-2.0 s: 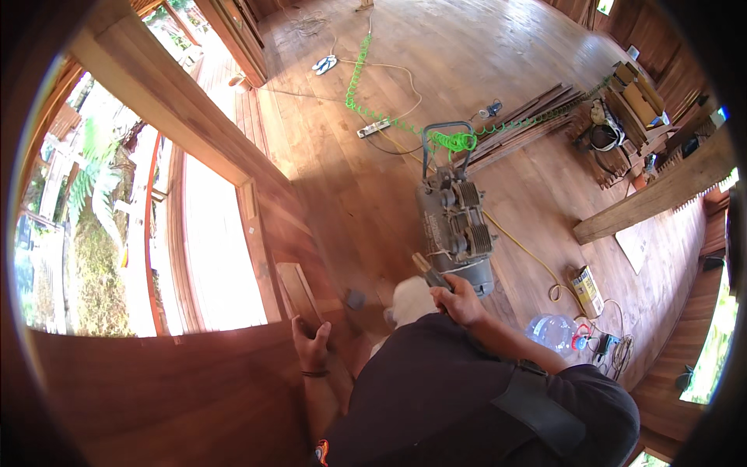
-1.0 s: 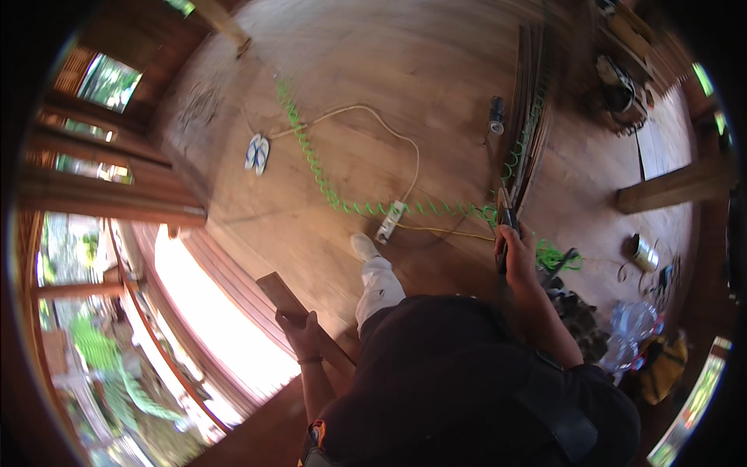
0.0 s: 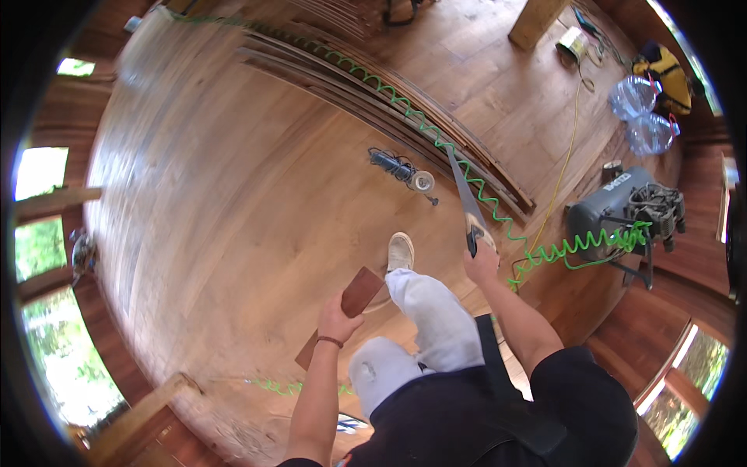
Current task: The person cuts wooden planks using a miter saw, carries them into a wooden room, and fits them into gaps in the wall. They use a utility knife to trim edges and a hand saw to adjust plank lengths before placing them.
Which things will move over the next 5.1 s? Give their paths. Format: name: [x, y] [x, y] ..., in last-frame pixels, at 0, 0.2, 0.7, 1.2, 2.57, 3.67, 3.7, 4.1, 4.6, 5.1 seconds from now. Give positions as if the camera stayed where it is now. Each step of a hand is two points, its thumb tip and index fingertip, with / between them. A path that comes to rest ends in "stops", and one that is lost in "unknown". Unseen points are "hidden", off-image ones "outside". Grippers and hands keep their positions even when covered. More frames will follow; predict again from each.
short reddish wooden plank: [343, 313] [344, 259] [372, 212] stops
hand saw: [467, 198] [469, 166] [464, 161] stops
corded angle grinder: [399, 169] [399, 169] [399, 169] [401, 171] [389, 164] [350, 151] [346, 151] [344, 142] [337, 156] [347, 147]
left hand: [362, 317]/[346, 292] [363, 263]/[356, 240] [381, 222]/[388, 205] [398, 193]/[410, 177] [358, 146]/[374, 141] [305, 145]/[318, 136] [303, 144]/[315, 135] [291, 145]/[302, 136] [291, 141]/[308, 136] [314, 149]/[334, 143]
right hand: [469, 253]/[478, 243] [470, 214]/[480, 203] [444, 203]/[449, 194] [422, 201]/[421, 202] [416, 217]/[406, 206] [438, 208]/[441, 199] [442, 209]/[446, 202] [486, 230]/[498, 232] [405, 196]/[417, 174] [340, 194]/[344, 176]

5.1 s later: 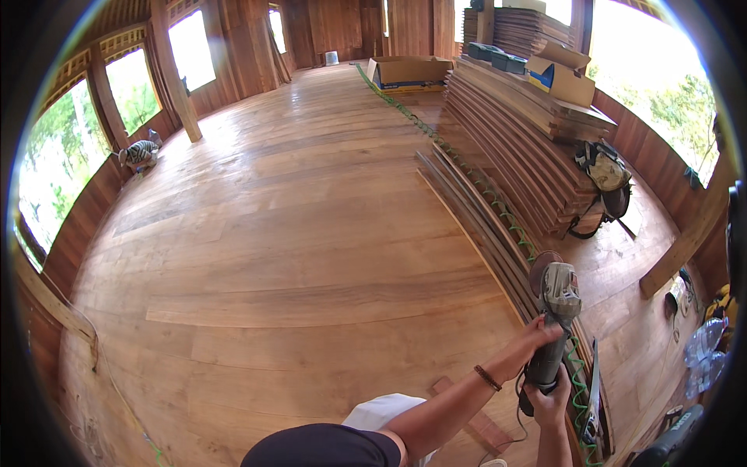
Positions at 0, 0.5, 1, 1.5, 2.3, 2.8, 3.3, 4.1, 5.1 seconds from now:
corded angle grinder: [551, 333] [530, 317] [428, 280] [522, 305] [514, 319] [541, 389] [530, 407] [493, 310] [531, 385]
left hand: [549, 315]/[563, 320] [528, 299]/[544, 298] [422, 255]/[432, 254] [541, 322]/[543, 298] [489, 287]/[525, 288] [541, 358]/[562, 360] [533, 389]/[548, 407] [508, 309]/[498, 298] [529, 396]/[535, 383]
right hand: [526, 387]/[539, 366] [558, 413]/[534, 383] [610, 414]/[611, 430] [507, 409]/[506, 371] [570, 380]/[570, 382] [640, 381]/[641, 380] [678, 403]/[674, 406] outside outside

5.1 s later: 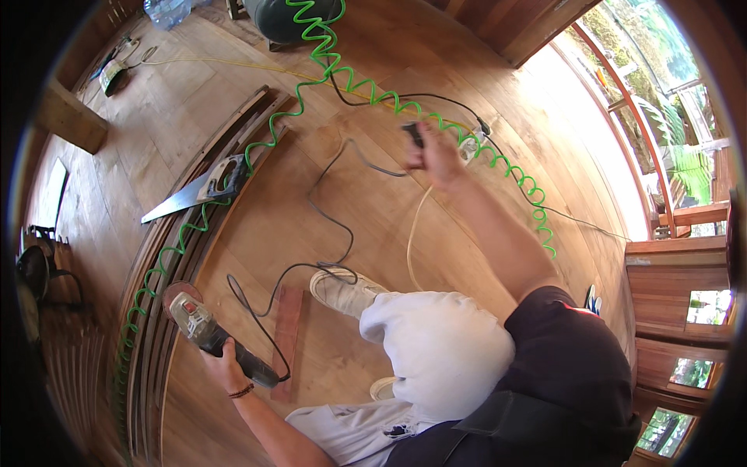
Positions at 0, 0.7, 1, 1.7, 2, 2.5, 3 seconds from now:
corded angle grinder: [216, 340] [239, 301] [246, 307] [259, 305] [248, 315] [261, 299] [263, 292]
left hand: [227, 335]/[212, 330] [255, 321]/[234, 314] [261, 317]/[246, 310] [272, 312]/[262, 309] [259, 319]/[252, 315] [270, 309]/[271, 300] [280, 297]/[266, 290]
right hand: [414, 124]/[399, 141] [478, 158]/[478, 159] [475, 157]/[473, 157] [469, 147]/[470, 153] [465, 152]/[467, 155] [468, 153]/[468, 154] [455, 148]/[458, 150]

